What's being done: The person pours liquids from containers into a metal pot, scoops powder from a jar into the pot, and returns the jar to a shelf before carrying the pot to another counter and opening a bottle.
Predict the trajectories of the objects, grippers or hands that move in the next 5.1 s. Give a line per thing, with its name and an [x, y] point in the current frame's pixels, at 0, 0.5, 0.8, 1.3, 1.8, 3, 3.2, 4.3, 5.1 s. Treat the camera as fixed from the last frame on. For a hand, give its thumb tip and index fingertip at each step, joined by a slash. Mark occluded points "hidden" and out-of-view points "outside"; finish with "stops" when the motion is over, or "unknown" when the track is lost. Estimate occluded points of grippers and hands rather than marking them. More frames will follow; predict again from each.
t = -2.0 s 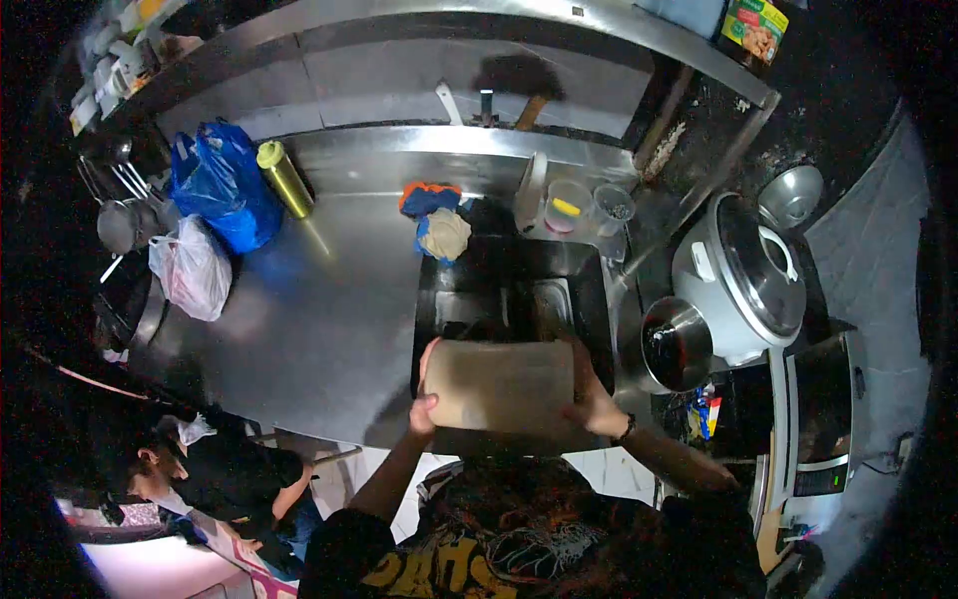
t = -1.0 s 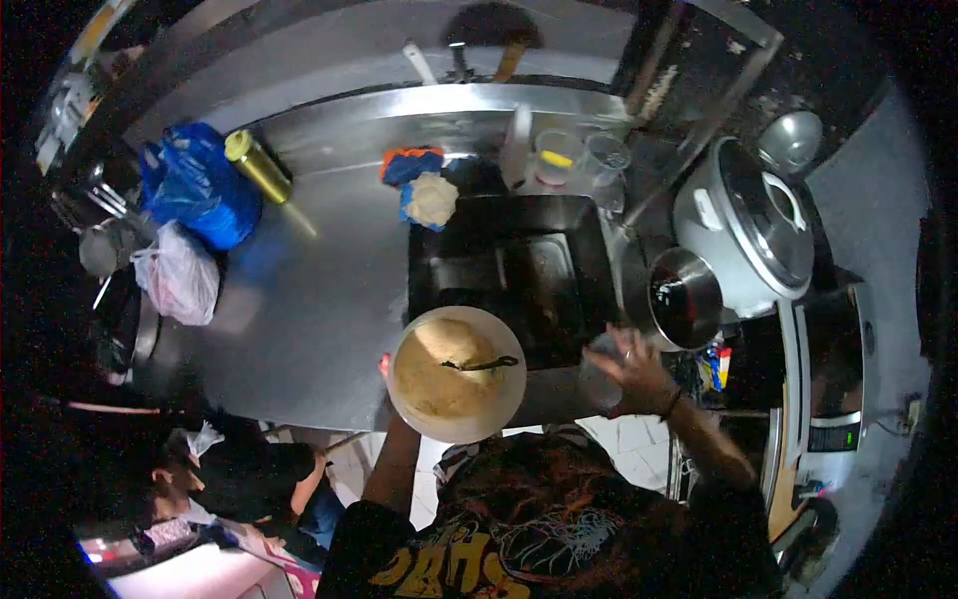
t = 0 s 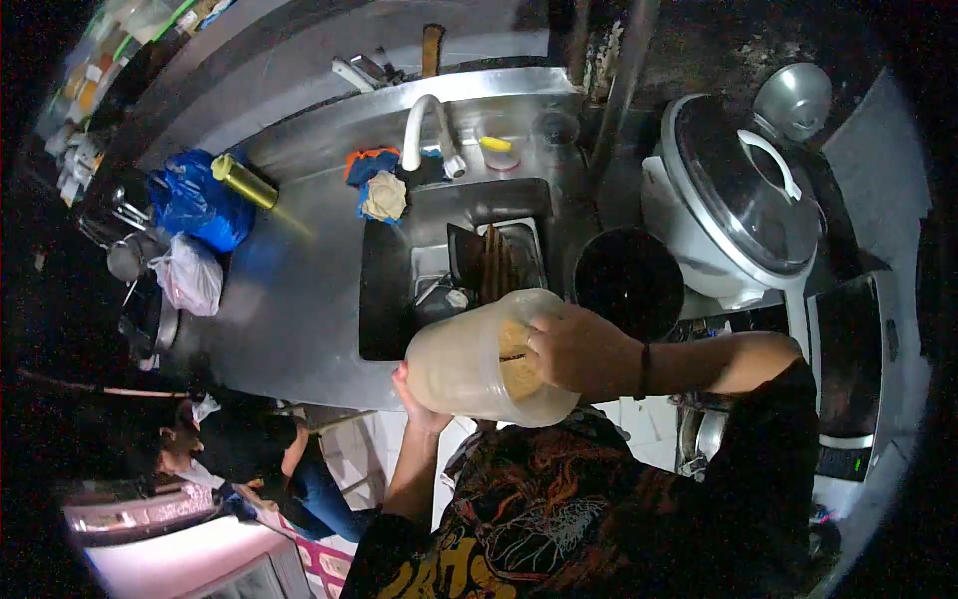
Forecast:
translucent plastic jar of tan powder: [488, 361] [524, 370] [547, 355] [537, 335] [539, 346] [547, 342] [554, 340] [539, 341] [558, 351]
black spoon: [515, 356] [585, 350] [617, 354] [654, 277] [642, 293] [666, 273] [671, 286] [665, 264] [636, 344]
left hand: [393, 360]/[433, 338] [432, 398]/[464, 365] [457, 383]/[473, 351] [451, 373]/[477, 343] [450, 386]/[477, 356] [469, 385]/[487, 355] [476, 380]/[493, 351] [464, 384]/[485, 354] [482, 386]/[495, 355]
right hand: [550, 362]/[547, 353] [639, 356]/[636, 347] [633, 358]/[628, 361] [690, 279]/[682, 286] [697, 295]/[683, 282] [696, 288]/[692, 271] [697, 290]/[688, 267] [701, 278]/[696, 268] [652, 347]/[643, 348]

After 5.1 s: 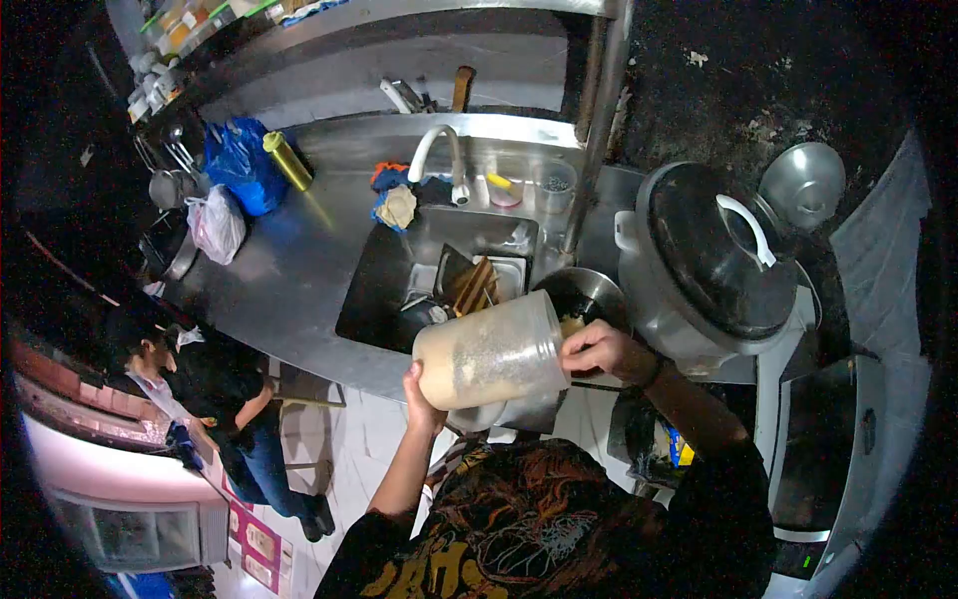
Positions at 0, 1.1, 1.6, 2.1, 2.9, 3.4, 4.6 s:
black spoon: [551, 356] [549, 362] [573, 326] [568, 317] [584, 320] [561, 335] [602, 304]
right hand: [565, 362]/[559, 364] [567, 365]/[557, 361] [599, 323]/[589, 324] [612, 336]/[600, 318] [616, 320]/[605, 321] [603, 351]/[589, 333] [635, 333]/[624, 315]

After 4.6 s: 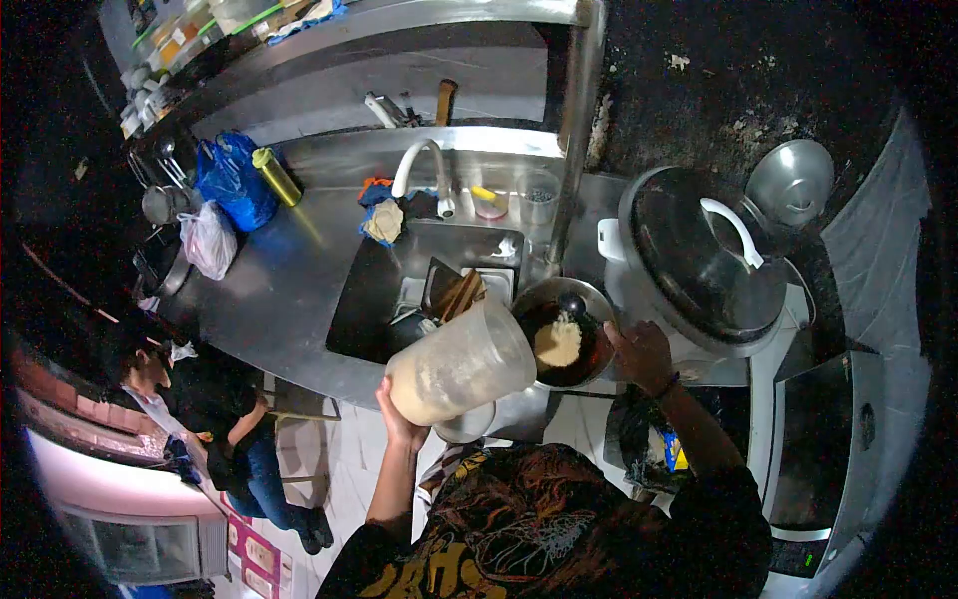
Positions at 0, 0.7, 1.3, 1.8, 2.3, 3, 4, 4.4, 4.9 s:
translucent plastic jar of tan powder: [461, 365] [497, 370] [461, 363] [493, 377] [478, 366] [456, 363] [473, 372] [449, 370] [470, 382]
black spoon: [585, 313] [556, 365] [582, 319] [565, 337] [545, 357] [583, 321] [556, 330] [587, 319] [533, 395]
left hand: [382, 375]/[415, 360] [425, 374]/[443, 361] [386, 371]/[411, 357] [419, 376]/[441, 366] [402, 376]/[424, 363] [381, 382]/[410, 364] [396, 382]/[425, 368] [374, 389]/[403, 372] [400, 391]/[418, 377]
right hand: [619, 341]/[607, 323] [563, 366]/[549, 369] [607, 341]/[601, 328] [566, 390]/[547, 385] [564, 353]/[551, 362] [607, 338]/[597, 320] [586, 330]/[576, 332] [609, 341]/[599, 323] [544, 390]/[534, 387]

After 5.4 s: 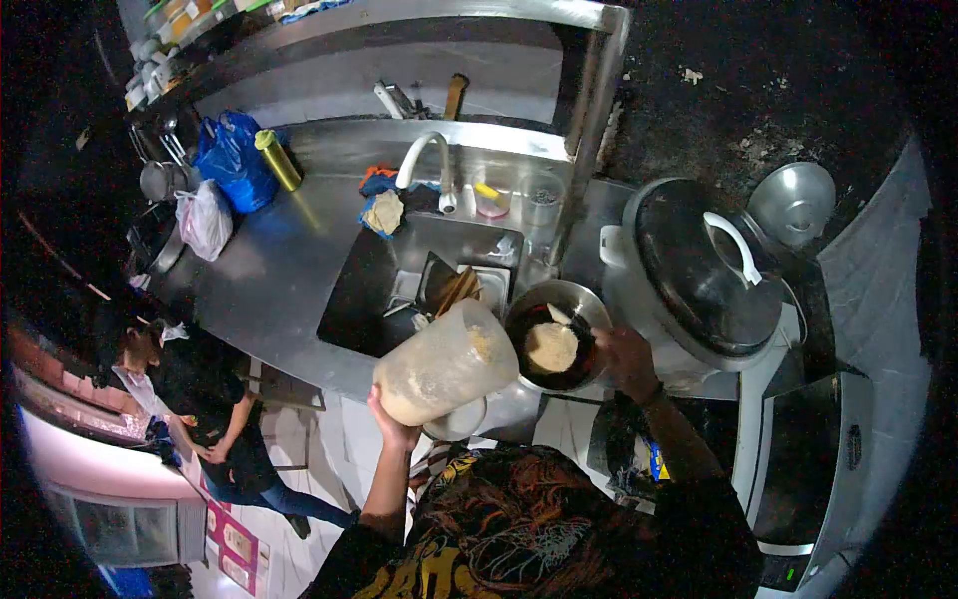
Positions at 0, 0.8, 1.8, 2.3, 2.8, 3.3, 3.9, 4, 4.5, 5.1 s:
translucent plastic jar of tan powder: [445, 364] [338, 380] [328, 311] [351, 251] outside outside outside outside hidden hidden
round translucent plastic lid: [455, 419] [436, 411] [222, 302] [346, 193] outside outside hidden hidden hidden hidden
black spoon: [579, 325] [354, 353] hidden hidden hidden hidden hidden hidden hidden hidden
steel pot with dark sauce: [557, 335] [557, 335] [557, 335] [557, 335] [557, 335] [557, 335] [557, 335] [557, 335] [573, 337] [600, 469]
left hand: [371, 385]/[398, 366] [285, 413]/[317, 384] [283, 317]/[311, 311] [254, 293]/[289, 278] [308, 329]/[324, 323] [312, 340]/[323, 338] [356, 355]/[365, 341] [417, 337]/[426, 320] [530, 361]/[528, 341] [580, 481]/[595, 466]
right hand: [605, 333]/[599, 327] [439, 412]/[429, 394] [251, 351]/[247, 265] [353, 256]/[393, 201] outside outside [461, 448]/[465, 431] [468, 503]/[473, 490] [480, 566]/[489, 566] [457, 577]/[462, 581]

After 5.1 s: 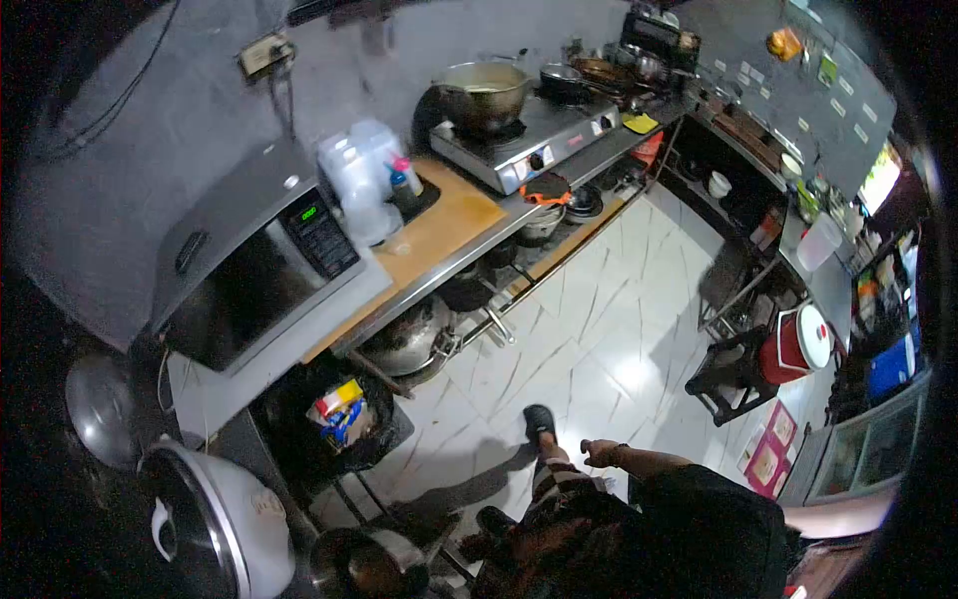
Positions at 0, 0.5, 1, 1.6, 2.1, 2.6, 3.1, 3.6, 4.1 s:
steel pot with dark sauce: [367, 566] [564, 285] [682, 161] [734, 137] [751, 126] [757, 132] stops
small bottle with red cap: hidden hidden hidden [813, 181] [813, 181] [813, 181] [814, 180] [806, 142] [774, 132]
left hand: [397, 541]/[377, 542] [550, 331]/[536, 319] [670, 174]/[663, 169] [724, 139]/[721, 131] [745, 126]/[742, 120] [752, 132]/[752, 127] [747, 121]/[744, 113] [766, 116]/[768, 112] [769, 138]/[774, 143]
right hand: [584, 460]/[583, 447] [653, 325]/[650, 318] [683, 342]/[685, 347] [732, 277]/[729, 281] [778, 174]/[780, 177] [815, 170]/[817, 170] [816, 177]/[817, 177] [808, 142]/[811, 140] [785, 125]/[788, 122]

